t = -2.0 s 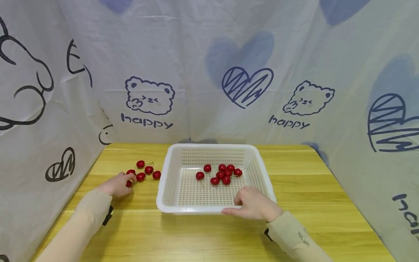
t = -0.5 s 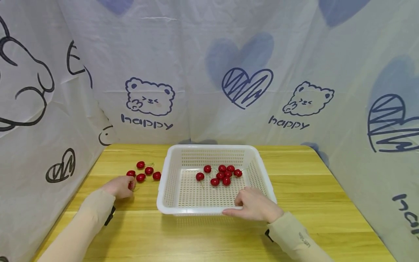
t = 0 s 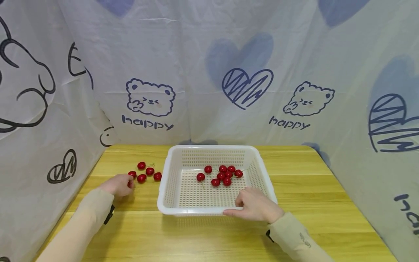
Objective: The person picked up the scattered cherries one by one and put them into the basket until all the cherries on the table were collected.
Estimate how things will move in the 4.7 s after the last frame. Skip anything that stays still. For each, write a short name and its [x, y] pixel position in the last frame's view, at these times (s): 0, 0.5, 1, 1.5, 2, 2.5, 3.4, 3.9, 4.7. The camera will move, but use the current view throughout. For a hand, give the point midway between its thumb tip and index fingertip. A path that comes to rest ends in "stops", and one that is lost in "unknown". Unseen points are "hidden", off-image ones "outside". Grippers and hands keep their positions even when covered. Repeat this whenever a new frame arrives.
red cherry: [130, 183] [135, 176] [142, 168] [150, 160] [162, 151] [178, 146] [201, 152] [206, 156] [210, 163]
left hand: [133, 186] [139, 180] [146, 172] [154, 164] [165, 154] [180, 149] [202, 156] [206, 160] [210, 168]

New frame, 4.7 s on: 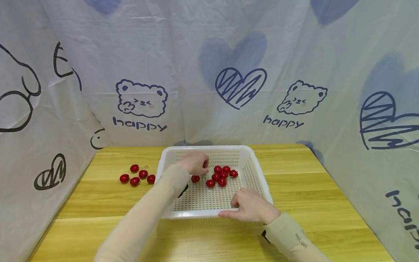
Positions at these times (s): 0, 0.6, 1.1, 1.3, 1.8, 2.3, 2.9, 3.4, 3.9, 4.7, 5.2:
red cherry: [205, 164] [208, 169] [205, 176] [204, 179] [207, 176] stops
left hand: [204, 169] [207, 174] [208, 174] [209, 172] [208, 166] [205, 155] [188, 148] [174, 144] [158, 146] [137, 159] [131, 166]

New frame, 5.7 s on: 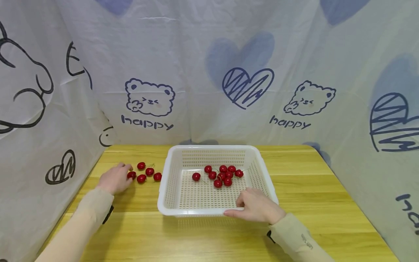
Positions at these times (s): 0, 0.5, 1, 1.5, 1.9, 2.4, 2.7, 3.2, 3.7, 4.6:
red cherry: [132, 175] [132, 175] [132, 177] [129, 180] [128, 182] hidden hidden hidden hidden [137, 165]
left hand: [135, 172] [135, 175] [137, 176] [135, 179] [133, 182] [131, 183] [131, 181] [131, 181] [133, 178] [139, 169]

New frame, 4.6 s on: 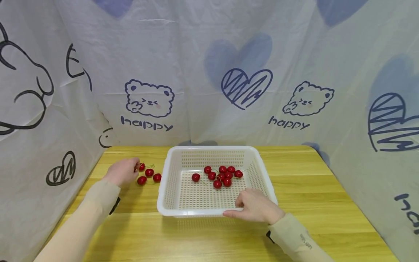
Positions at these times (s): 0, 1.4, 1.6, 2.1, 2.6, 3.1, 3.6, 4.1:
red cherry: [137, 166] [169, 147] [176, 147] [190, 151] [196, 155] [206, 161] [210, 166] [209, 173]
left hand: [139, 169] [173, 149] [179, 150] [191, 154] [196, 157] [206, 163] [209, 169] [208, 175]

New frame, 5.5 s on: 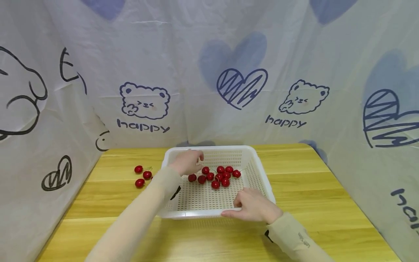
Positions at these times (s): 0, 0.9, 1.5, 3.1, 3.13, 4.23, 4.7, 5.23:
left hand: [200, 161] [169, 149] [149, 153] [146, 180] [146, 181] [145, 184] stops

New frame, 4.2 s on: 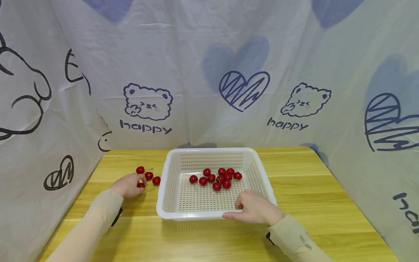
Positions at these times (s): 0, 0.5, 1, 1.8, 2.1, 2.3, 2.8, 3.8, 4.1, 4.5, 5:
red cherry: [141, 185] [140, 187] [141, 187] [142, 188] [139, 188] [138, 185] [138, 176] [154, 153] [167, 150] [183, 151] [198, 155]
left hand: [147, 184] [147, 186] [147, 187] [145, 190] [142, 190] [141, 188] [142, 180] [157, 159] [171, 156] [184, 156] [199, 159]

